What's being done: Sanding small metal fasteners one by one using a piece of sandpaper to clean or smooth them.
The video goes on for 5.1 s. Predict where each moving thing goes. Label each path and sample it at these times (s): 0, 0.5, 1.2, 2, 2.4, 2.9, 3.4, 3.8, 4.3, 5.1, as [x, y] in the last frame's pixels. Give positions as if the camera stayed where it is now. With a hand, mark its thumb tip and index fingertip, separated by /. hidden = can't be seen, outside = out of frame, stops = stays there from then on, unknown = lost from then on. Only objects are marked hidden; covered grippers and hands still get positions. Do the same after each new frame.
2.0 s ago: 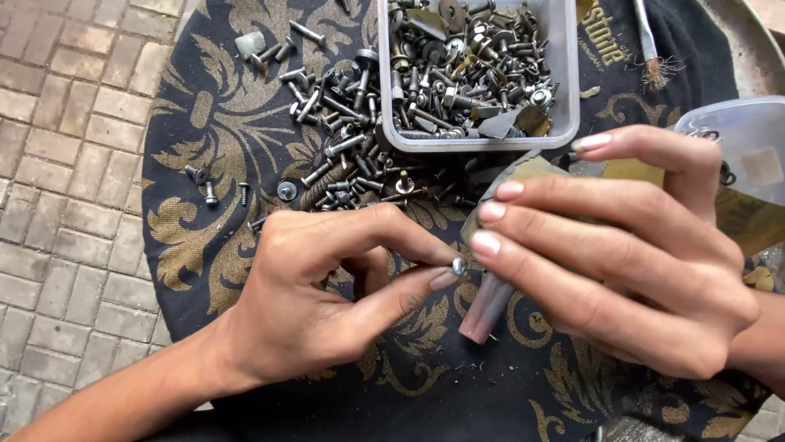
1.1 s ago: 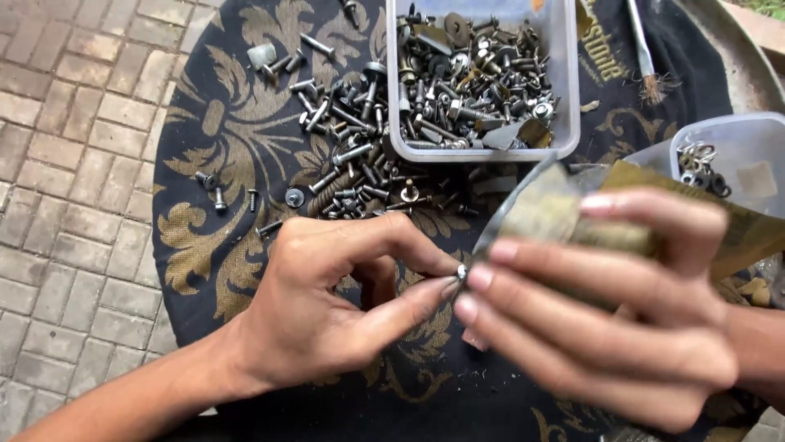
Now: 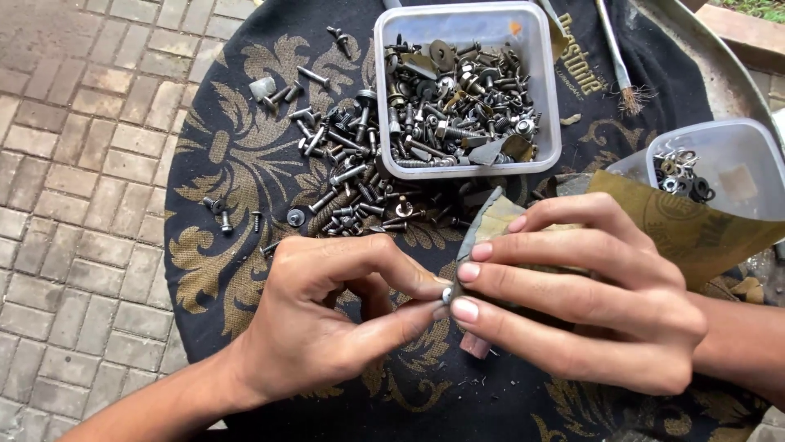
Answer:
small worn gray sandpaper piece with yellowish backing: [513, 233] [532, 218] [533, 232] [540, 231] [542, 226] [527, 250] [534, 228] [530, 220] [520, 248] [526, 232]
right hand: [467, 337]/[454, 305] [493, 330]/[459, 297] [466, 344]/[454, 318] [461, 330]/[454, 309] [471, 346]/[454, 297] [493, 344]/[452, 340] [480, 337]/[459, 301] [471, 339]/[457, 304] [512, 342]/[458, 334] [482, 339]/[458, 329]

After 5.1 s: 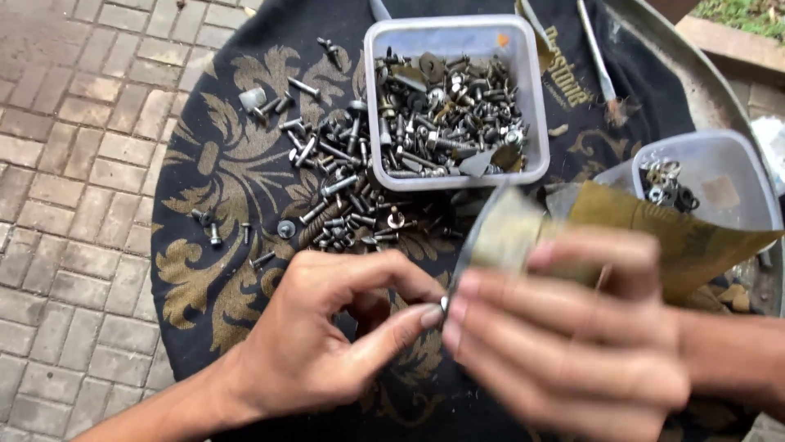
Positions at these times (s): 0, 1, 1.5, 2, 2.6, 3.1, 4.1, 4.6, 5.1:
small silver round-head screw: [444, 302] [445, 301] [446, 310] [448, 313] [428, 357] hidden hidden hidden hidden
small worn gray sandpaper piece with yellowish backing: [515, 243] [527, 229] [519, 242] [510, 243] [452, 298] [407, 340] stops
left hand: [438, 313]/[436, 312] [433, 317]/[427, 311] [433, 321]/[428, 315] [433, 319]/[431, 317] [439, 367]/[432, 344] [375, 348]/[371, 377] [397, 303]/[380, 290] [342, 321]/[372, 309] [336, 342]/[372, 324]
right hand: [473, 351]/[449, 341] [467, 345]/[450, 315] [465, 353]/[445, 331] [451, 362]/[448, 334] [474, 233]/[447, 231] [414, 286]/[412, 258] [420, 285]/[414, 273] [400, 305]/[396, 303] [406, 301]/[402, 297]

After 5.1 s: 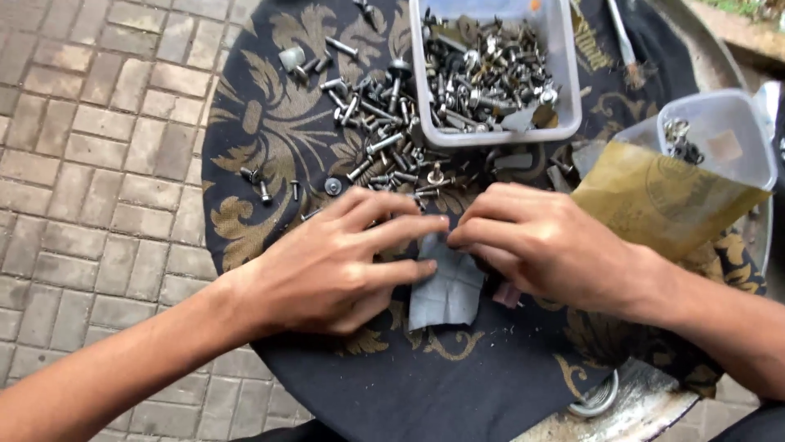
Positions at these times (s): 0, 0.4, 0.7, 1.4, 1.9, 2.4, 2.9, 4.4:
left hand: [395, 284]/[430, 266] [394, 289]/[426, 268] [400, 279]/[426, 255] [407, 281]/[417, 265] [410, 282]/[419, 265] [370, 205]/[384, 187] [383, 190]/[383, 178] [447, 262]/[437, 238]
right hand: [462, 244]/[455, 241] [472, 250]/[472, 236] [472, 247]/[473, 236] [437, 249]/[452, 235] [437, 263]/[446, 255] [438, 247]/[450, 240] [449, 246]/[449, 255] [470, 238]/[454, 233]

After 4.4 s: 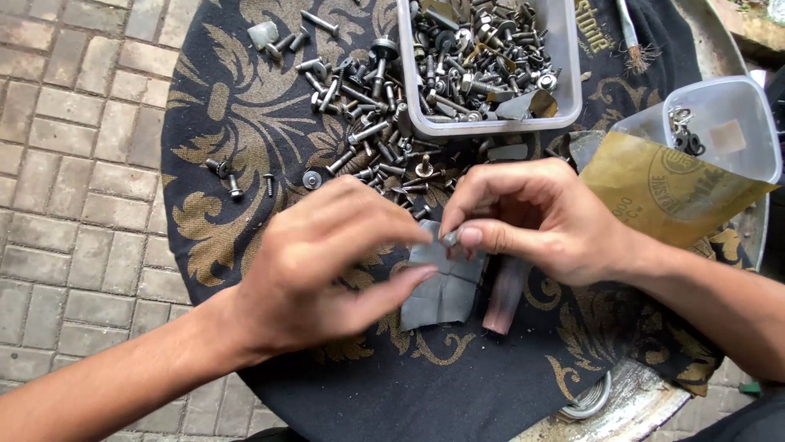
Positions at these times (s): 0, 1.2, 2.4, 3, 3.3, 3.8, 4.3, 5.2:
left hand: [436, 266]/[425, 240] [428, 300]/[421, 270] [428, 299]/[404, 286] [427, 296]/[401, 289] [428, 298]/[407, 286] [429, 300]/[412, 285] [433, 309]/[419, 288] [432, 306]/[422, 284]
right hand: [461, 238]/[444, 232] [445, 238]/[454, 227] [424, 254]/[425, 243] [441, 232]/[449, 243] [438, 245]/[450, 243] [438, 213]/[445, 205] [434, 232]/[449, 235] [433, 251]/[450, 250]

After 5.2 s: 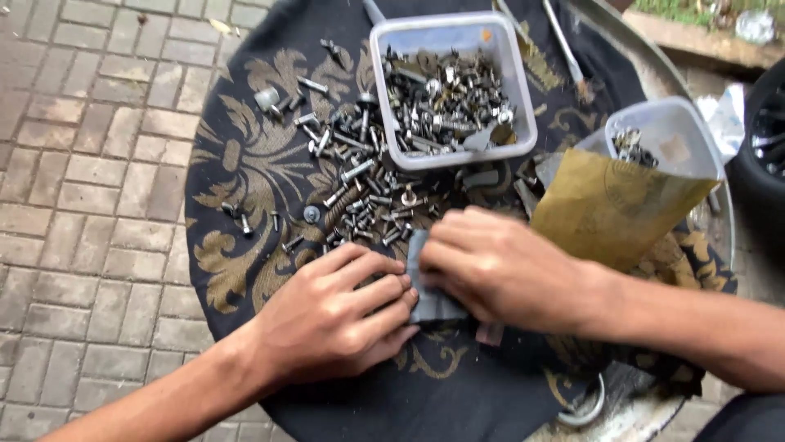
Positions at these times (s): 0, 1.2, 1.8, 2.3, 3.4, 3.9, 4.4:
small silver round-head screw: hidden hidden [478, 242] [452, 258] [434, 244] [429, 238] [428, 222]
left hand: [422, 317]/[412, 299] [426, 321]/[414, 302] [474, 241]/[469, 220] [454, 252]/[444, 239] [436, 242]/[426, 232] [432, 240]/[411, 242] [433, 229]/[415, 211]
right hand: [421, 270]/[437, 269] [438, 237]/[458, 234] [482, 229]/[470, 239] [459, 249]/[439, 260] [461, 241]/[438, 241] [445, 266]/[440, 228] [441, 289]/[484, 235]

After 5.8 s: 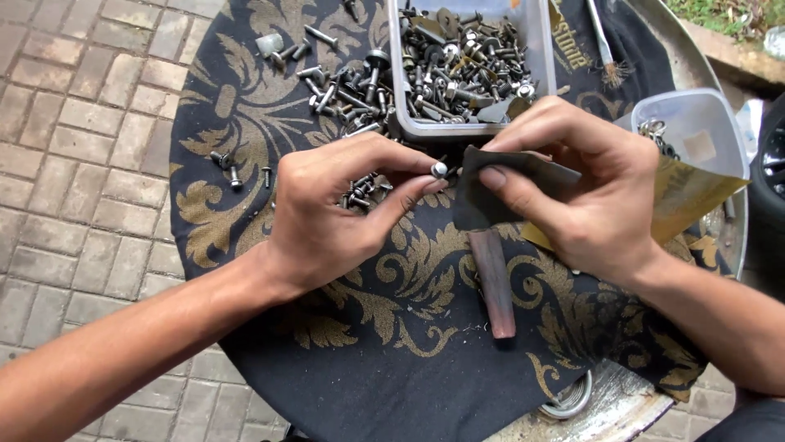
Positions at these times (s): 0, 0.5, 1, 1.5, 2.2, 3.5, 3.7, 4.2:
small silver round-head screw: [439, 169] [438, 189] [441, 209] [440, 214] stops
small worn gray sandpaper piece with yellowish backing: [509, 187] [494, 115] [505, 156] [503, 152] [516, 143] [511, 148] [508, 156] [517, 146]
left hand: [435, 185]/[429, 169] [436, 197]/[432, 184] [441, 216]/[435, 200] [438, 218]/[434, 207] [444, 224]/[436, 209] [439, 223]/[436, 211] [441, 226]/[437, 214] [438, 223]/[435, 208]
right hand: [492, 177]/[498, 150] [492, 243]/[447, 204] [465, 266]/[440, 243] [457, 251]/[443, 233] [476, 241]/[452, 219] [476, 282]/[442, 234] [459, 256]/[440, 241] [480, 265]/[450, 225]

